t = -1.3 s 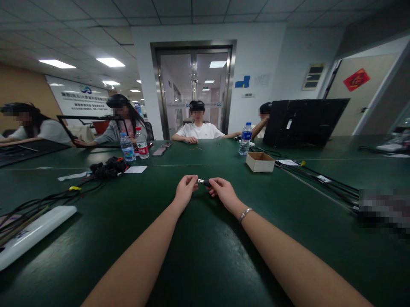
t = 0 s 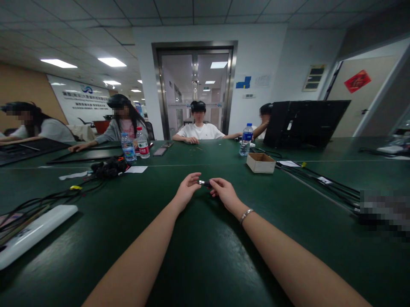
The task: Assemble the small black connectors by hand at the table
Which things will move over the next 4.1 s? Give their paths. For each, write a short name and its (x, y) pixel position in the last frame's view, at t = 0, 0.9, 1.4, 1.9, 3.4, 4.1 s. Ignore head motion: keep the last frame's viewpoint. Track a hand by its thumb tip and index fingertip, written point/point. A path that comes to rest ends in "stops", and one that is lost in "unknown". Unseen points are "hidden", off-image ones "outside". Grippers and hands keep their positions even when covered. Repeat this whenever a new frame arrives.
right hand: (209, 181)/(209, 181) (209, 182)/(209, 181) (208, 182)/(209, 181) (209, 182)/(209, 181) (208, 184)/(209, 181) (205, 189)/(205, 183)

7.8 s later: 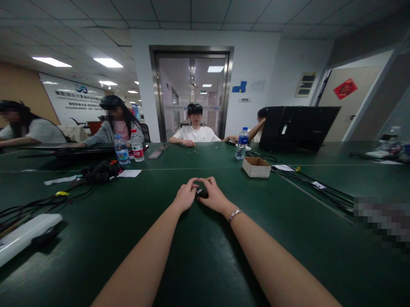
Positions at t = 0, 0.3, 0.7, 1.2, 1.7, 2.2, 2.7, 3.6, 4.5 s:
black connector housing: (204, 194) (209, 192) (212, 189) (208, 189) stops
left hand: (195, 188)/(198, 180) (200, 196)/(204, 185) (198, 191)/(199, 190) (197, 189)/(199, 187) (196, 188)/(197, 187) (197, 185)/(196, 191) stops
right hand: (200, 199)/(197, 181) (208, 196)/(206, 192) (210, 193)/(207, 188) (206, 193)/(204, 186) stops

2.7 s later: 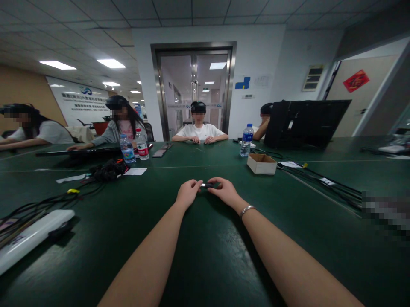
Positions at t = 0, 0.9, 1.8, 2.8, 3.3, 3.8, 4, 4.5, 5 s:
left hand: (201, 180)/(200, 189) (202, 182)/(202, 187) (202, 181)/(201, 187) (203, 191)/(201, 182) (204, 191)/(202, 184) (203, 190)/(202, 186) (204, 187)/(200, 184) (204, 190)/(202, 182) (204, 184)/(203, 189)

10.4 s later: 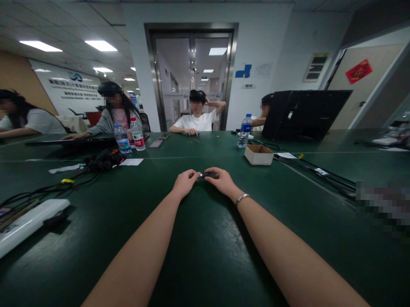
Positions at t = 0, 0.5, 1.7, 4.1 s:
left hand: (199, 173)/(199, 179) (200, 178)/(200, 171) (197, 182)/(209, 174) (69, 213)/(80, 209)
right hand: (206, 178)/(204, 172) (205, 178)/(204, 173) (208, 183)/(207, 173) (341, 189)/(345, 194)

